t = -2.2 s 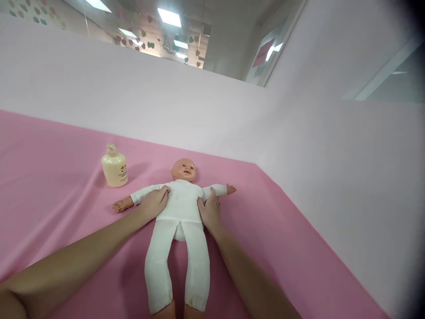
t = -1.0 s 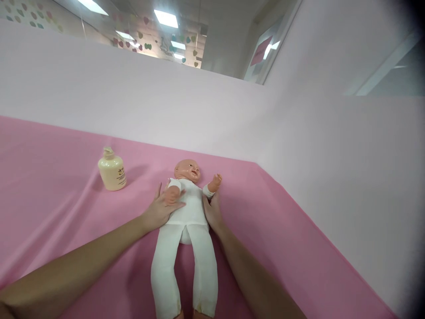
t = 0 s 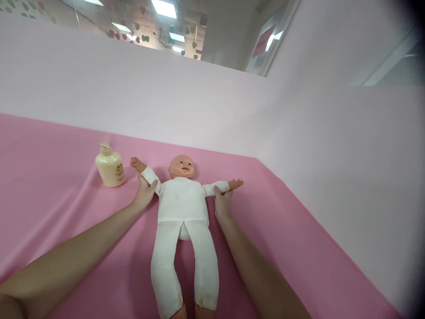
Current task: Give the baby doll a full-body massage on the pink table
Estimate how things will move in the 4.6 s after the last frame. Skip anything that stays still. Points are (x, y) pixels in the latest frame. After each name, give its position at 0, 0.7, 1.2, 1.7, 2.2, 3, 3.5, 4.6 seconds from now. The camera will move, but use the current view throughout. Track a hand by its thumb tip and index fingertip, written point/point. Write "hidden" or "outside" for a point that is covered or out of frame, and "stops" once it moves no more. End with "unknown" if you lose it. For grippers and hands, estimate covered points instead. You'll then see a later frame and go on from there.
right hand: (216, 185)/(232, 181) (210, 192)/(212, 175) (204, 197)/(196, 184) (209, 187)/(221, 178) (213, 187)/(227, 175) (210, 193)/(206, 181) (206, 195)/(202, 183) (208, 192)/(205, 181)

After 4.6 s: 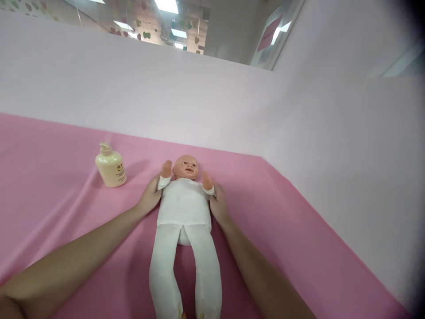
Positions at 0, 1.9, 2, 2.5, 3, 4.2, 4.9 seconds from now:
right hand: (210, 193)/(207, 181) (216, 187)/(223, 172) (212, 190)/(215, 174) (207, 197)/(195, 184) (207, 198)/(195, 183) (206, 198)/(198, 183) (206, 196)/(201, 181)

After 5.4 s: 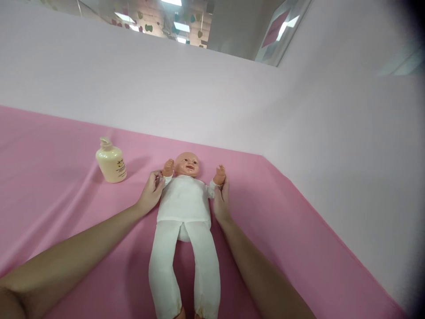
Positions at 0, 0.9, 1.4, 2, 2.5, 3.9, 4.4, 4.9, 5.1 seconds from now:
left hand: (164, 178)/(163, 176) (169, 184)/(167, 178) (167, 187)/(169, 178) (166, 188)/(168, 178) (168, 186)/(168, 178) (168, 183)/(168, 178) stops
right hand: (217, 186)/(225, 173) (205, 193)/(203, 177) (207, 195)/(201, 177) (206, 195)/(203, 175) (207, 195)/(203, 176) (211, 190)/(208, 176) (213, 192)/(206, 180) (209, 193)/(202, 181) (208, 190)/(203, 179)

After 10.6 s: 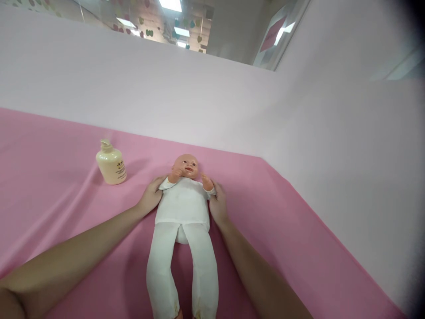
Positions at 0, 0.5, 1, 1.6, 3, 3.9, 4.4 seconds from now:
left hand: (161, 190)/(172, 176) (160, 192)/(175, 178) (160, 192)/(175, 178) (160, 192)/(174, 177) (160, 181)/(156, 178) (171, 192)/(178, 183) (169, 192)/(173, 180)
right hand: (211, 194)/(208, 180) (209, 198)/(200, 184) stops

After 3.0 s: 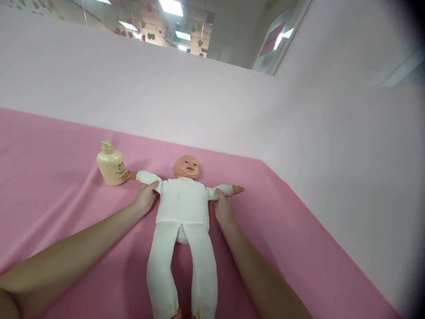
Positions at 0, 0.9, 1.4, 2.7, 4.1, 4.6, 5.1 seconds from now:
left hand: (160, 181)/(157, 179) (171, 193)/(178, 184) (169, 193)/(173, 181) (163, 178)/(158, 173) (166, 184)/(160, 175) unknown

